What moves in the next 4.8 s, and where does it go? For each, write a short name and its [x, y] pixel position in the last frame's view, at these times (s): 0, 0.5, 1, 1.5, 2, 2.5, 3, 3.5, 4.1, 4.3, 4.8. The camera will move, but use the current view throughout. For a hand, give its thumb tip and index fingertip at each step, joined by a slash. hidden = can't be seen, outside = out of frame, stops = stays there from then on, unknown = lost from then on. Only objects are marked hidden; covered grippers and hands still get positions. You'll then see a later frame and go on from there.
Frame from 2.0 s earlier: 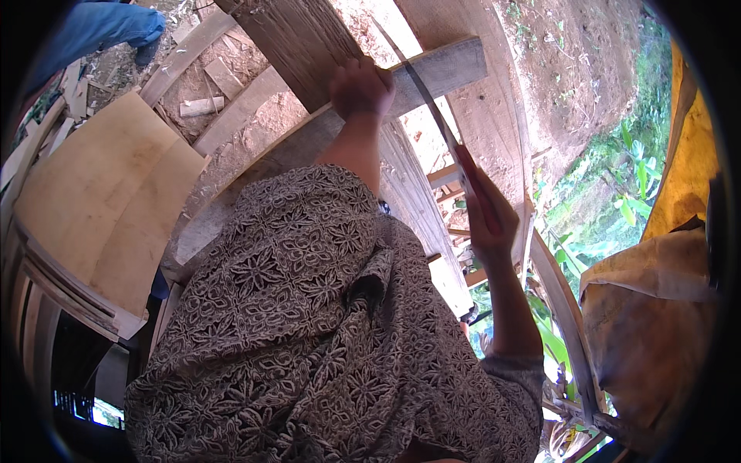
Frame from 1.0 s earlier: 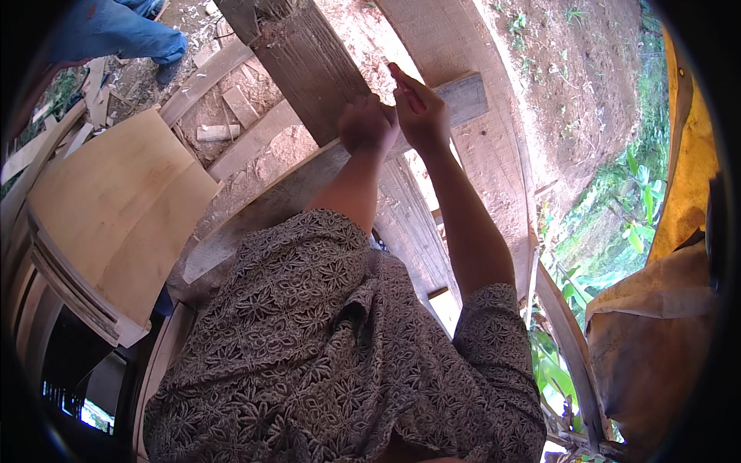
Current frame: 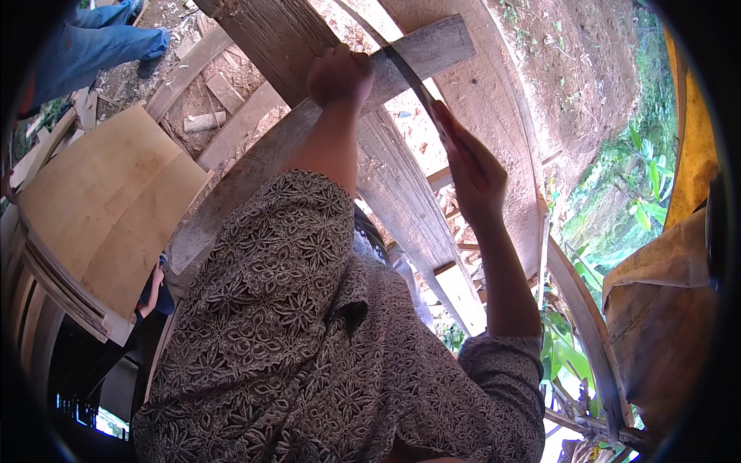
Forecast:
hand saw with red handle: [425, 96] [392, 37] [466, 174] [380, 32] [429, 109] [449, 128] [371, 27] [459, 143] [460, 147] [485, 165] [451, 194]
right hand: [452, 153]/[450, 123] [418, 87]/[414, 60] [494, 255]/[499, 223] [403, 69]/[400, 48] [461, 166]/[462, 128] [480, 197]/[481, 164] [394, 59]/[392, 36] [495, 214]/[498, 182] [492, 219]/[495, 191] [522, 253]/[530, 221] [478, 266]/[485, 237]

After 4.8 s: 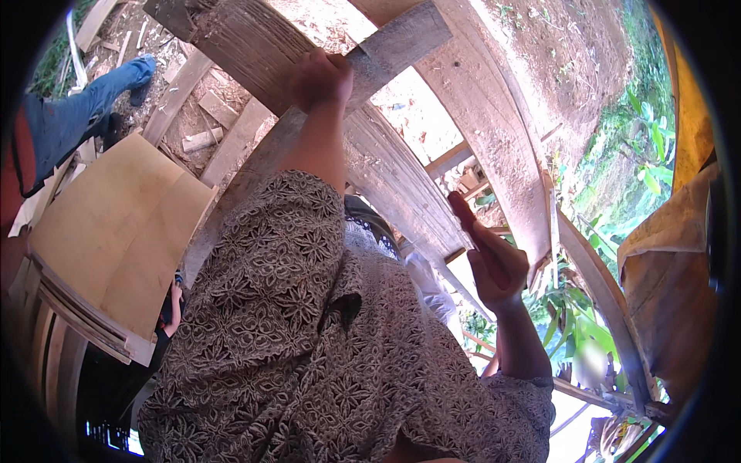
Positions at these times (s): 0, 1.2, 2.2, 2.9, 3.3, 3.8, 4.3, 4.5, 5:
hand saw with red handle: [443, 179] [369, 42] [410, 83] [384, 59] [411, 97] [434, 114] [340, 15] [390, 68] [346, 24]
left hand: [329, 56]/[320, 62] [327, 58]/[315, 63] [340, 58]/[329, 63] [338, 55]/[328, 60] [337, 58]/[328, 64] [337, 58]/[327, 63] [347, 57]/[335, 61] [335, 57]/[326, 60] [343, 59]/[333, 64]
right hand: [479, 249]/[482, 219] [360, 57]/[353, 38] [461, 145]/[448, 111] [430, 110]/[422, 83] [457, 158]/[444, 122] [477, 181]/[469, 149] [365, 43]/[360, 27] [431, 119]/[420, 91] [377, 61]/[370, 38]

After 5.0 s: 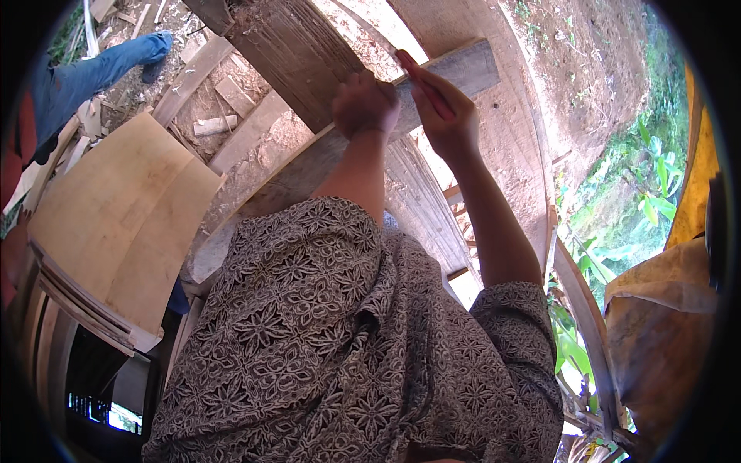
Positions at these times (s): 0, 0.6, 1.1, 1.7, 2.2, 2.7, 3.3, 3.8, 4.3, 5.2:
hand saw with red handle: [397, 56] [459, 164] [464, 162] [387, 45] [469, 174] [473, 176] [417, 82] [453, 147] [482, 193] [484, 207]
left hand: [382, 82]/[369, 84] [370, 80]/[360, 83] [368, 78]/[357, 80] [376, 80]/[364, 82] [370, 73]/[358, 74] [370, 74]/[357, 74] [376, 76]/[360, 79] [373, 73]/[360, 75] [366, 71]/[354, 74] [362, 73]/[347, 74]
right hand: [424, 101]/[420, 75] [477, 229]/[479, 199] [479, 224]/[482, 200] [407, 90]/[407, 70] [490, 221]/[497, 195] [490, 225]/[495, 200] [431, 110]/[430, 83] [476, 197]/[482, 173] [503, 254]/[508, 228] [502, 256]/[506, 232]

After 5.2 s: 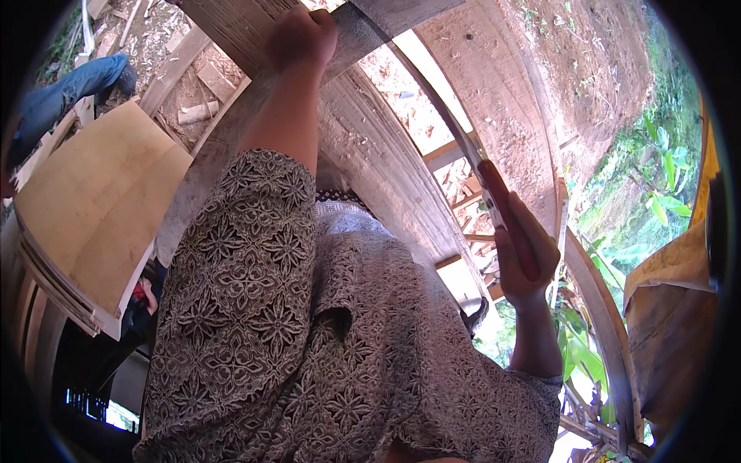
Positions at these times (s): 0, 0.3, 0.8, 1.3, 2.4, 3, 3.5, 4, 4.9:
hand saw with red handle: [462, 139] outside [432, 84] [459, 121] [380, 14] [442, 101] [430, 81] [364, 0] [388, 36]
left hand: [318, 12]/[307, 20] [332, 21]/[321, 27] [323, 12]/[313, 20] [315, 10]/[307, 17] [342, 10]/[330, 18] [319, 8]/[309, 16] [323, 10]/[313, 17] [339, 8]/[328, 17] [325, 7]/[314, 15]
right hand: [494, 217]/[497, 175] [383, 39]/[382, 7] [469, 163]/[469, 122] [496, 210]/[500, 168] [414, 49]/[413, 24] [490, 181]/[493, 135] [473, 145]/[470, 104] outside [433, 87]/[434, 54]

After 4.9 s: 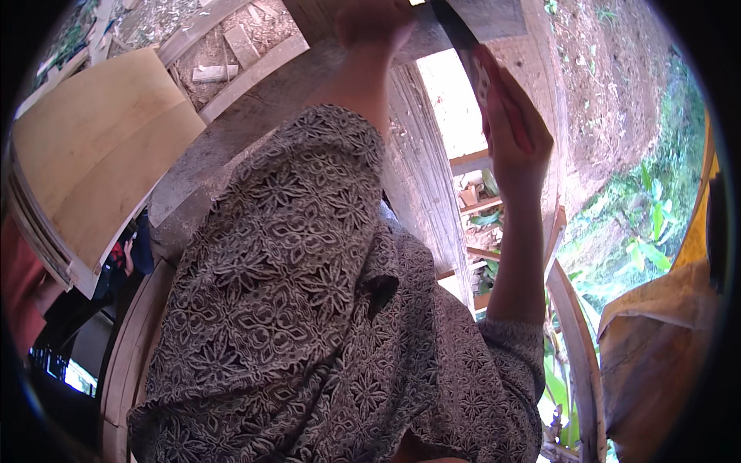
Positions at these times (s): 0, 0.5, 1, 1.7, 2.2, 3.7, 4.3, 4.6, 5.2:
hand saw with red handle: [465, 46] [455, 17] [517, 143] [514, 151] [476, 56] [482, 79] outside [502, 123] [470, 57]
left hand: outside/[377, 2] [408, 6]/[393, 9] outside/[376, 5] outside/[379, 2] [398, 3]/[386, 7] [393, 0]/[379, 6] [406, 8]/[390, 13] outside/[382, 2] [390, 1]/[374, 5]
right hand: [494, 102]/[499, 74] [481, 27]/[481, 10] [545, 232]/[549, 200] [544, 250]/[558, 218] [505, 132]/[507, 99] [513, 146]/[516, 115] [448, 15]/outside [523, 198]/[529, 166] [495, 121]/[500, 90]

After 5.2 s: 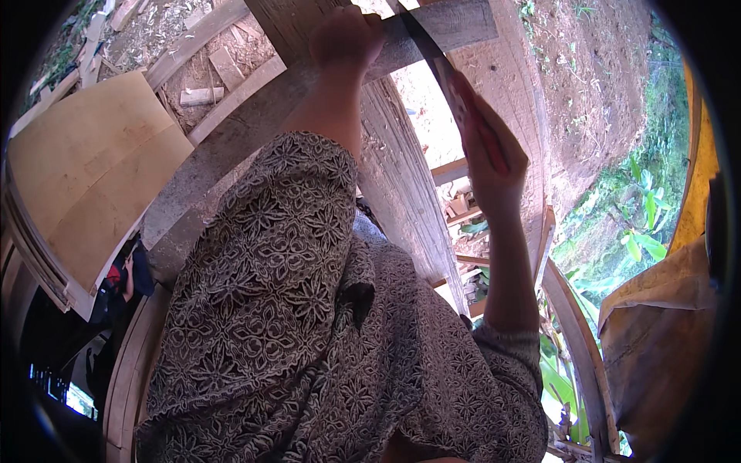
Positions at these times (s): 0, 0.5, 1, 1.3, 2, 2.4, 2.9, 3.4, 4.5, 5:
hand saw with red handle: [440, 67] [410, 10] [492, 155] [400, 2] [406, 0] [473, 149] [413, 12] [411, 32] [416, 15] [445, 74]
left hand: [365, 18]/[350, 23] [378, 24]/[365, 29] [368, 19]/[356, 26] [378, 22]/[366, 28] [377, 23]/[365, 28] [367, 15]/[353, 22] [379, 23]/[365, 28] [373, 19]/[361, 23] [380, 29]/[367, 35] [377, 17]/[364, 20]
right hand: [469, 129]/[471, 97] [430, 42]/[432, 18] [512, 233]/[519, 199] [425, 36]/[424, 15] [420, 19]/outside [492, 227]/[499, 197] [430, 49]/[435, 25] [420, 79]/[439, 54] [444, 62]/[451, 32] [461, 140]/[467, 102]

